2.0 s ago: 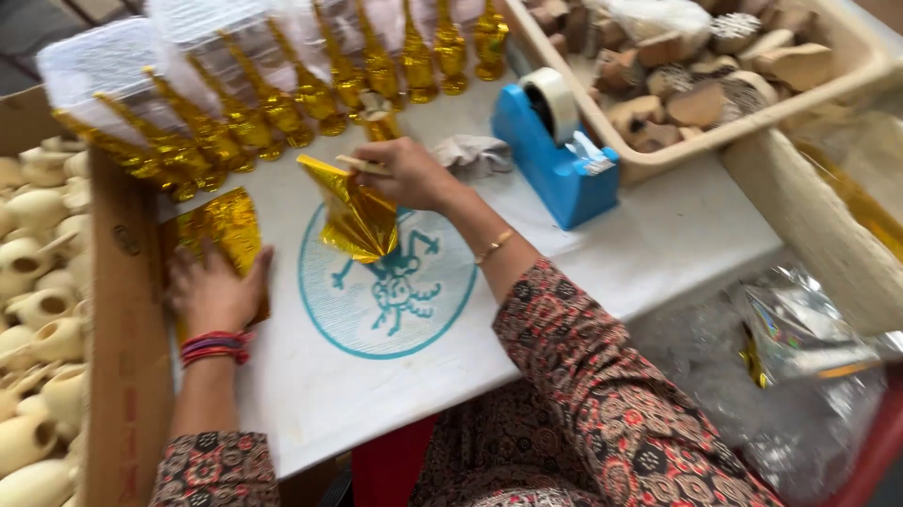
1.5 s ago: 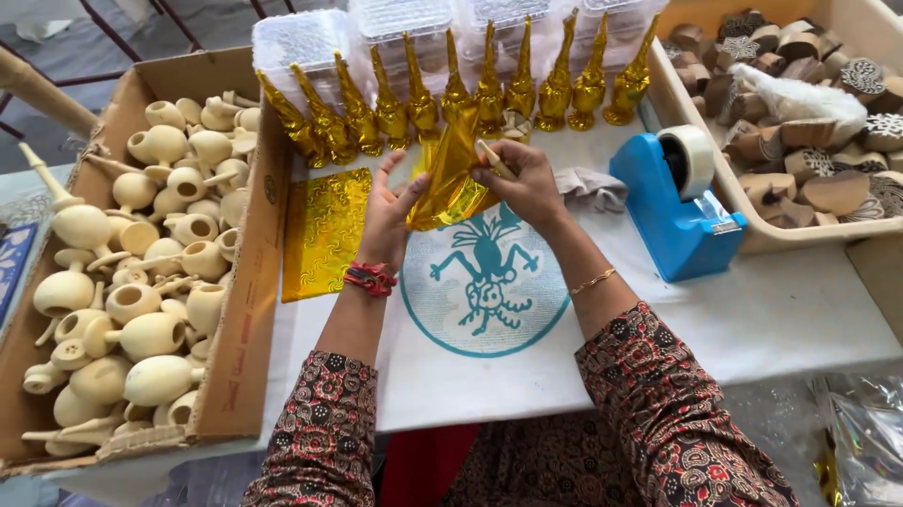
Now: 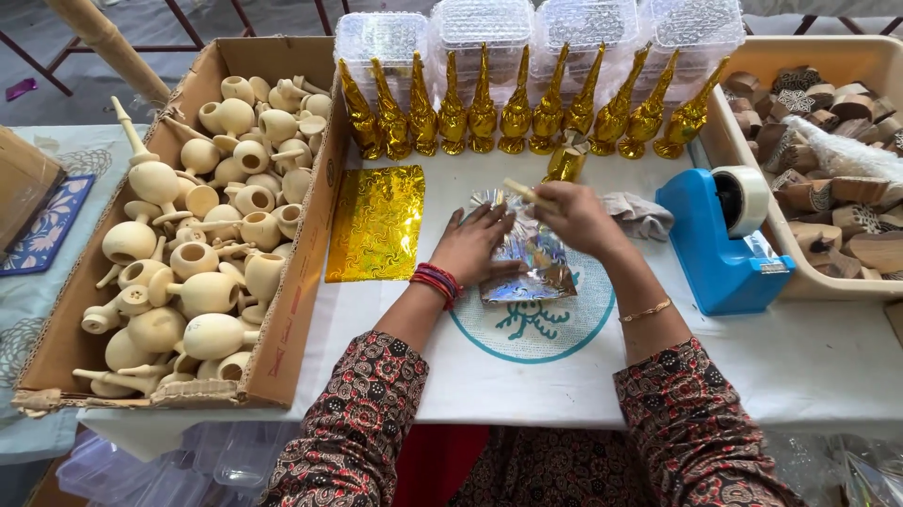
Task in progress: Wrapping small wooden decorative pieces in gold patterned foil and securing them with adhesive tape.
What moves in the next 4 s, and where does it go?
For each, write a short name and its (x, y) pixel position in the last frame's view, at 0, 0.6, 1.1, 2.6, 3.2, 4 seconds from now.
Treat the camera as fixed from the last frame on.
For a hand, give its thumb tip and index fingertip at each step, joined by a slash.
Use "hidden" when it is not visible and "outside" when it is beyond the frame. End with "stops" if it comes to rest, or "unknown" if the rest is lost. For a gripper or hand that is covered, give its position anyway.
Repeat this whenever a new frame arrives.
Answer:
gold foil sheet: (525, 253) (516, 236) (516, 222) (513, 217) stops
slender wooden spout piece: (526, 193) (516, 262) (531, 260) hidden hidden hidden
left hand: (523, 272)/(512, 217) (487, 222)/(492, 192) (522, 263)/(529, 250) (528, 261)/(530, 251) (525, 254)/(528, 246) (537, 263)/(531, 248)
right hand: (529, 213)/(530, 205) (546, 271)/(532, 242) (552, 312)/(536, 273) (549, 258)/(545, 249) (543, 253)/(537, 246) (546, 256)/(547, 237)

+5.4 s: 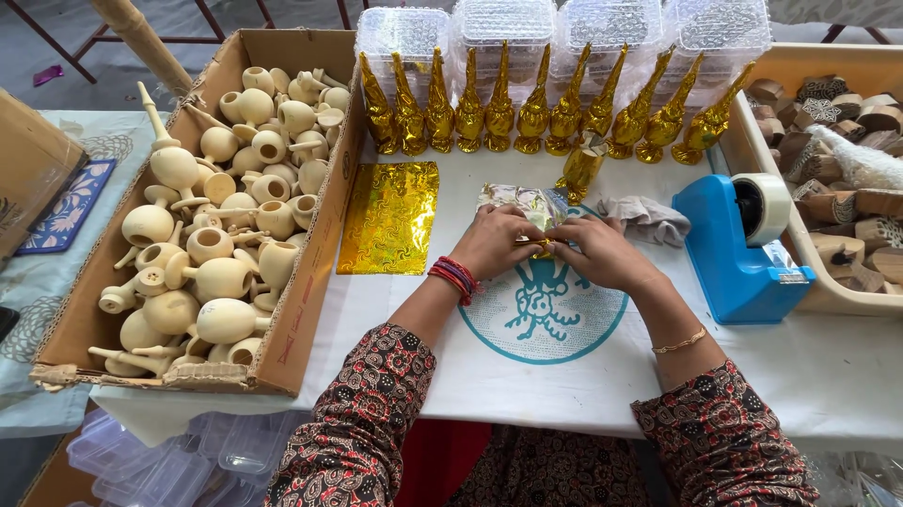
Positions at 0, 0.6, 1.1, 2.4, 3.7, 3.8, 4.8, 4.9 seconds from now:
gold foil sheet: (525, 211) (529, 219) (533, 219) (525, 225) (541, 231) (543, 232) (544, 224) (544, 224)
left hand: (541, 250)/(541, 240) (527, 214)/(519, 209) (546, 237)/(542, 218) (515, 212)/(498, 207) (540, 230)/(538, 222) (539, 231)/(538, 222) (546, 237)/(541, 231) (545, 232)/(544, 227)
right hand: (554, 250)/(546, 237) (549, 264)/(550, 235) (547, 256)/(549, 236) (548, 248)/(545, 230) (546, 242)/(555, 200) (547, 242)/(561, 193) (551, 232)/(547, 210) (551, 232)/(548, 221)

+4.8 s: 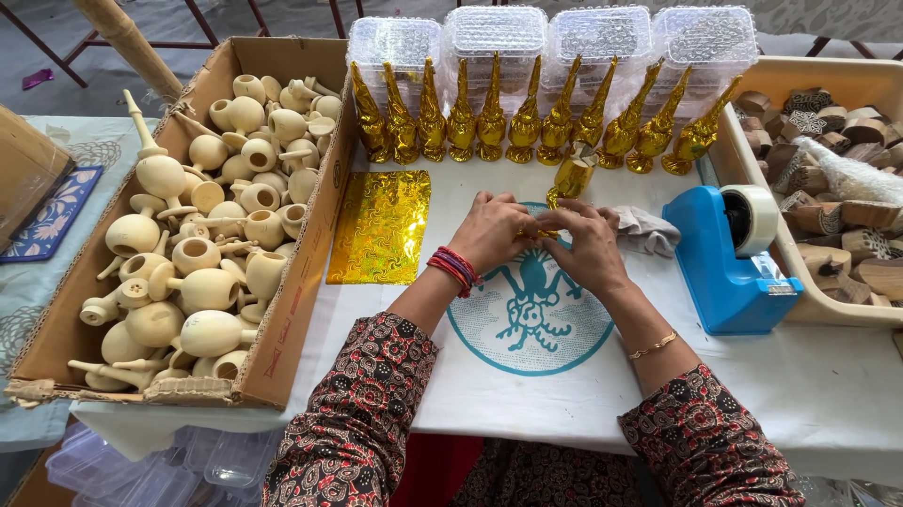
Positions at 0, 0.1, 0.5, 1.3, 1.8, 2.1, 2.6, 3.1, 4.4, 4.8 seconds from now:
gold foil sheet: (533, 234) (533, 234) (525, 230) (498, 215) (505, 219) (466, 234) (523, 232) (533, 232) (541, 235) (541, 235)
strip of clear tape: hidden hidden hidden hidden hidden hidden hidden hidden (788, 296) (785, 335)
left hand: (536, 248)/(531, 241) (534, 242)/(533, 237) (545, 237)/(548, 210) (575, 283)/(581, 266) (587, 232)/(579, 190) (545, 234)/(556, 201) (532, 238)/(535, 231) stops
right hand: (541, 242)/(537, 220) (541, 242)/(537, 232) (541, 244)/(539, 234) (535, 226)/(536, 217) (542, 230)/(547, 225) (541, 244)/(535, 229) (541, 241)/(536, 231) (536, 247)/(538, 221) (806, 299)/(806, 300) (804, 329)/(806, 326)

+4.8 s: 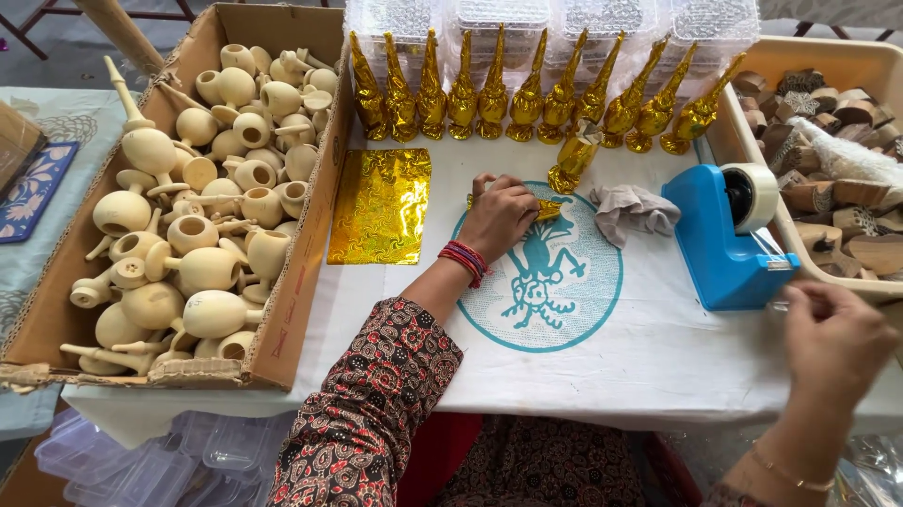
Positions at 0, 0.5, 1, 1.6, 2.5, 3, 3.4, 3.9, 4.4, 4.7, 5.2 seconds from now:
gold foil sheet: (543, 208) (540, 208) (542, 204) (545, 205) (537, 202) (533, 201) (516, 220) (522, 218) (546, 200) (556, 206) (559, 204)
strip of clear tape: (780, 304) (552, 206) hidden hidden hidden hidden hidden hidden hidden hidden hidden
left hand: (536, 211)/(537, 209) (536, 212)/(537, 209) (537, 214)/(540, 208) (535, 214)/(534, 209) (526, 216)/(533, 181) (524, 216)/(533, 177) (490, 153)/(499, 163) (532, 230)/(524, 240) (533, 216)/(522, 215) (543, 220)/(536, 233) (544, 216)/(526, 214)
right hand: (798, 298)/(801, 296) (553, 202)/(584, 184) (550, 204)/(581, 187) (545, 214)/(579, 194) (555, 215)/(579, 189) (537, 221)/(545, 174) (549, 211)/(540, 196) (544, 221)/(533, 200) (548, 244)/(549, 166) (553, 231)/(550, 197) (558, 224)/(559, 167)

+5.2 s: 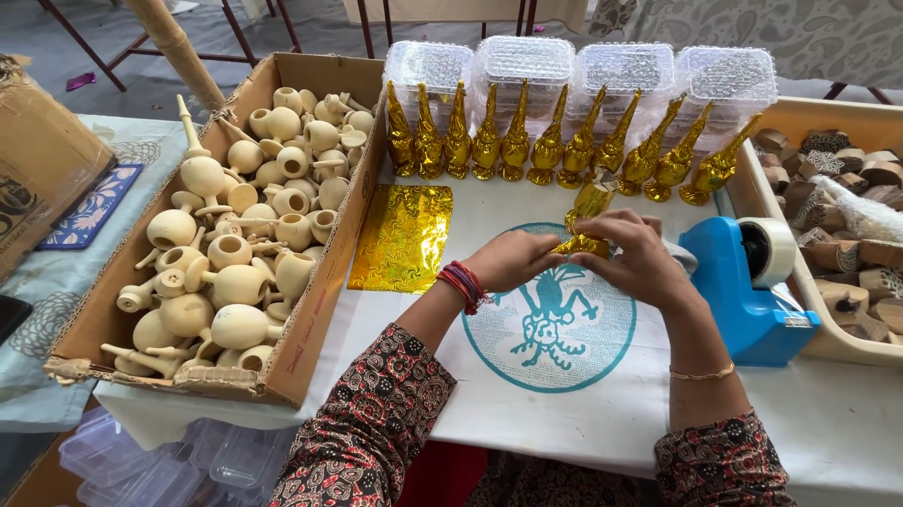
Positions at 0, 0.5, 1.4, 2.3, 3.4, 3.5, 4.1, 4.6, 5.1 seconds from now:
gold foil sheet: (576, 246) (572, 239) (569, 243) (559, 242) (564, 244) (563, 244) (566, 245) (563, 243) (565, 228)
left hand: (561, 257)/(544, 254) (557, 252)/(540, 249) (562, 253)/(548, 246) (549, 245)/(557, 238) (544, 241)/(558, 233) (542, 240)/(558, 234) (544, 244)/(557, 235) (549, 239)/(554, 231) (531, 217)/(533, 213)
right hand: (572, 265)/(576, 212) (567, 271)/(574, 209) (581, 228)/(581, 249) (572, 251)/(572, 242) (570, 247)/(569, 249) (569, 247)/(563, 250) (576, 240)/(564, 247) (571, 249)/(567, 247) (831, 313)/(838, 316)

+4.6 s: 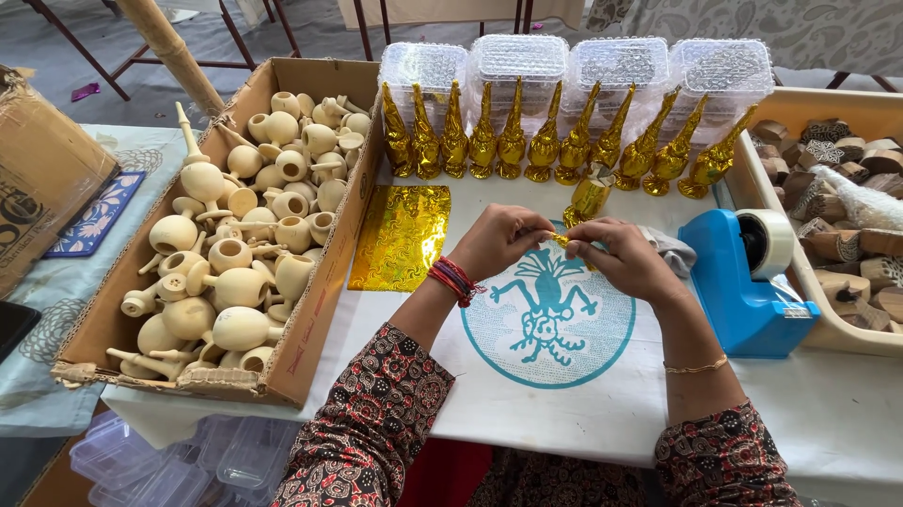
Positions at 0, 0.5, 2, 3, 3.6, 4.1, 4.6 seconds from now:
gold foil sheet: (560, 239) (562, 225) (564, 225) (587, 207) (586, 195) (588, 198) (570, 223)
strip of clear tape: hidden (811, 299) (805, 278) (574, 248) (557, 213) hidden hidden
left hand: (546, 236)/(552, 228) (528, 215)/(530, 211) (532, 217)/(530, 212) (549, 218)/(548, 207) (542, 226)/(548, 208) (543, 226)/(546, 212) (556, 231)/(557, 218)
right hand: (568, 246)/(565, 244) (834, 303)/(841, 306) (827, 294)/(827, 295) (584, 241)/(585, 228) (566, 208)/(602, 196) (558, 204)/(593, 195) (569, 230)/(566, 213)

